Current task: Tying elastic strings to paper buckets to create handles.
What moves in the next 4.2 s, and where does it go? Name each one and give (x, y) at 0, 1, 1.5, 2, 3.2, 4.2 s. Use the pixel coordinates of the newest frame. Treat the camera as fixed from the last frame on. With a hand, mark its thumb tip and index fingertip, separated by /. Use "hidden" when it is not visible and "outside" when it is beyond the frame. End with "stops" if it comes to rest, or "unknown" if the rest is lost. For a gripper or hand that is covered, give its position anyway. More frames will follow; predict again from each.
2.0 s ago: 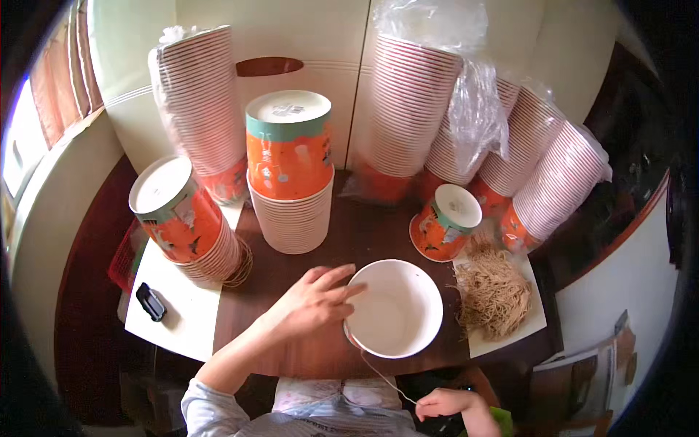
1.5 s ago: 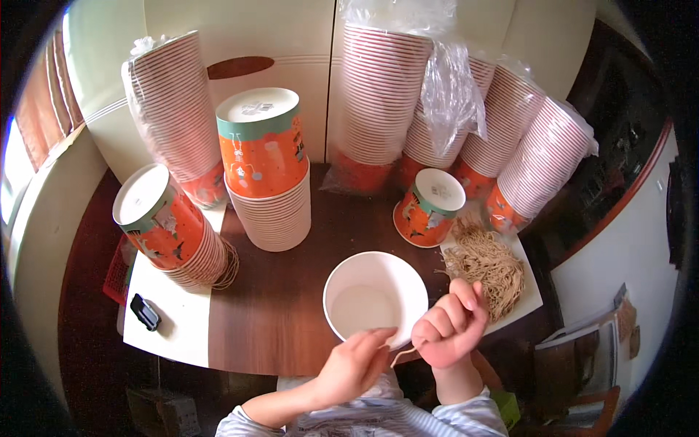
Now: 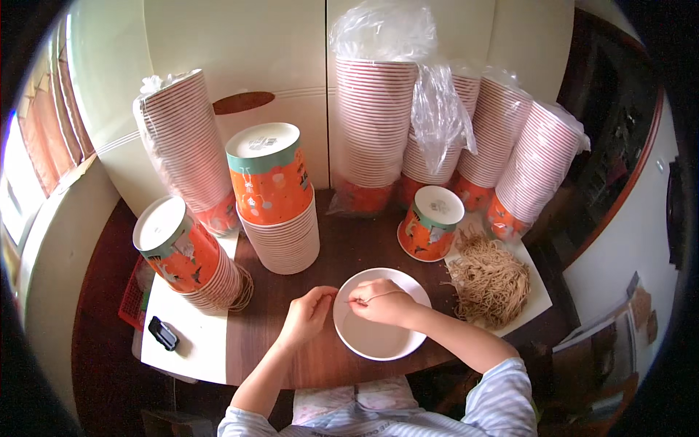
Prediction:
orange paper bucket with green band: (381, 317) (380, 317) (379, 317) (367, 295) stops
tan elastic string: (377, 296) (372, 296) (369, 296) (378, 310) (367, 309) (355, 324)

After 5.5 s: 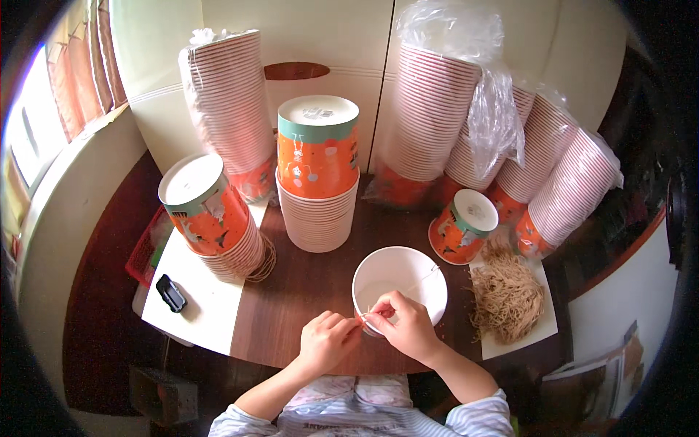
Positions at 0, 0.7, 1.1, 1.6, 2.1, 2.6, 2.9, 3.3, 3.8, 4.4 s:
left hand: (354, 332)/(354, 321) (362, 321)/(366, 306) (359, 319)/(363, 307) (357, 315)/(355, 302) (356, 315)/(354, 304) (352, 313)/(352, 301) (351, 312)/(352, 299) (353, 313)/(354, 296) (358, 322)/(359, 309) (349, 311)/(348, 313)
right hand: (367, 316)/(380, 307) (371, 316)/(380, 307) (371, 314)/(379, 306) (375, 310)/(373, 295) (368, 317)/(365, 301) (370, 324)/(364, 308) (371, 327)/(368, 313) (366, 326)/(364, 317) (371, 310)/(376, 308) (371, 314)/(376, 310)

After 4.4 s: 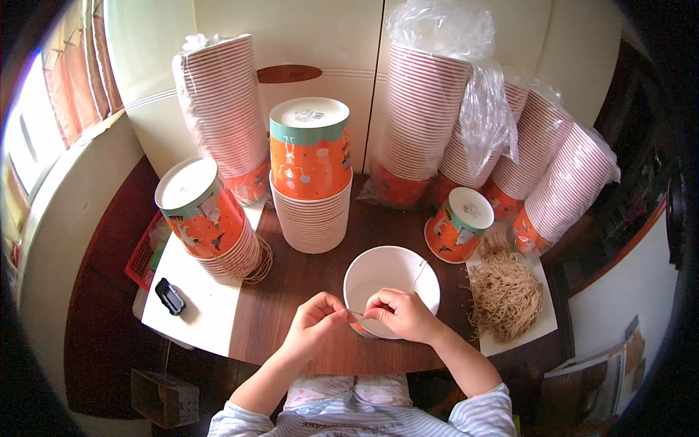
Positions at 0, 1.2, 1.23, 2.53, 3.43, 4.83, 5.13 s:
left hand: (343, 311)/(343, 313) (347, 317)/(347, 312) (347, 316)/(347, 310) (346, 329)/(344, 323) stops
right hand: (366, 313)/(371, 309) (362, 322)/(366, 314) (362, 322)/(365, 314) (360, 326)/(363, 318) (366, 332)/(367, 327) (376, 316)/(373, 309) (368, 322)/(370, 309)

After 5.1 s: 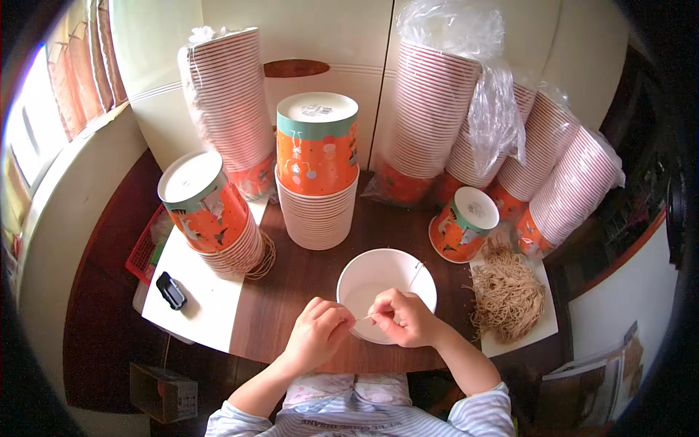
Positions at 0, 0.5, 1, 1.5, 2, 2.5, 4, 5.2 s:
orange paper bucket with green band: (386, 292) (382, 294) (373, 281) (360, 281) (364, 282) (368, 287) (380, 284) (384, 284)
tan elastic string: (367, 318) (374, 339) (396, 319) (387, 310) (396, 311) (397, 315) (429, 303) (424, 314)
left hand: (351, 324)/(348, 318) (337, 337)/(337, 335) (341, 338)/(342, 335) (350, 339)/(349, 333) (357, 345)/(357, 341) (352, 343)/(352, 342) (375, 337)/(377, 337) (376, 330)/(382, 332)
right hand: (372, 320)/(375, 307) (379, 342)/(379, 336) (365, 342)/(365, 334) (364, 339)/(364, 334) (365, 344)/(366, 341) (364, 351)/(366, 353) (386, 348)/(400, 329) (386, 355)/(389, 359)

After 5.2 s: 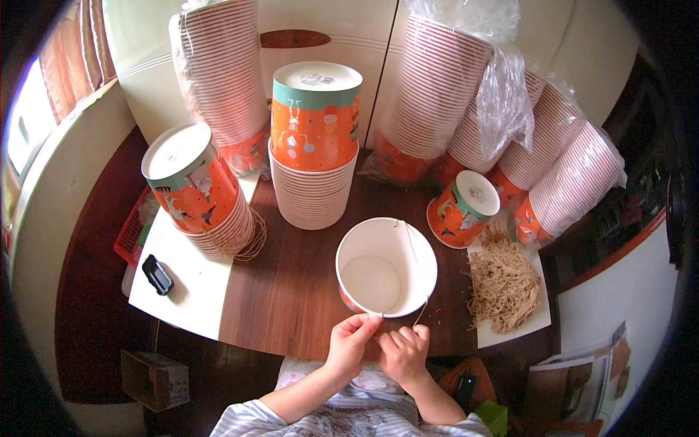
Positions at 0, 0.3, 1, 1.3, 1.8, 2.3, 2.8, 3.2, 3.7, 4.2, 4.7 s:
orange paper bucket with green band: (384, 269) (386, 266) (391, 266) (391, 264) (340, 318) (197, 222) (178, 120) (197, 148) (204, 171) stops
tan elastic string: (424, 300) (423, 299) (413, 262) (416, 260) (378, 323) (299, 257) (227, 183) (242, 200) (243, 239) stops
left hand: (373, 317)/(380, 319) (377, 313)/(379, 316) (331, 296)/(328, 296) unknown
right hand: (383, 343)/(386, 347) (385, 339)/(388, 345) (380, 309)/(387, 301) (382, 305)/(388, 301) (386, 323)/(386, 318) (261, 150)/(230, 163) (226, 116)/(218, 122) (233, 140)/(228, 148) (241, 161)/(235, 166) (238, 163)/(233, 167) (240, 164)/(240, 170)

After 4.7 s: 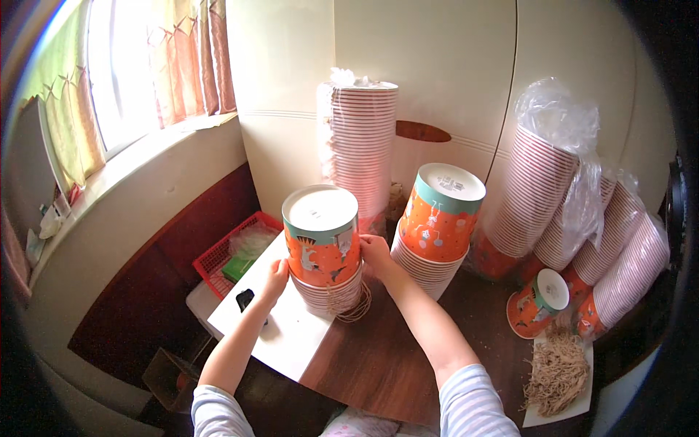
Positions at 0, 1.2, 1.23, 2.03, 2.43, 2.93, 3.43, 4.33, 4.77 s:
orange paper bucket with green band: (441, 212) (441, 212) (441, 212) (441, 212) (441, 212) (441, 212) (441, 212) (445, 196) (439, 203)
left hand: (285, 258)/(292, 265) (284, 262)/(291, 268) (284, 264)/(291, 270) (300, 292)/(297, 293) (300, 292)/(300, 291) (299, 293)/(297, 293) (296, 309)/(297, 304) (345, 369)/(347, 362) (420, 287)/(426, 263)
right hand: (353, 235)/(349, 239) (356, 242)/(355, 244) (357, 242)/(355, 245) (360, 259)/(358, 267) (356, 255)/(354, 268) (357, 256)/(357, 263) (392, 258)/(396, 233) (468, 181)/(472, 178) (462, 188)/(465, 185)

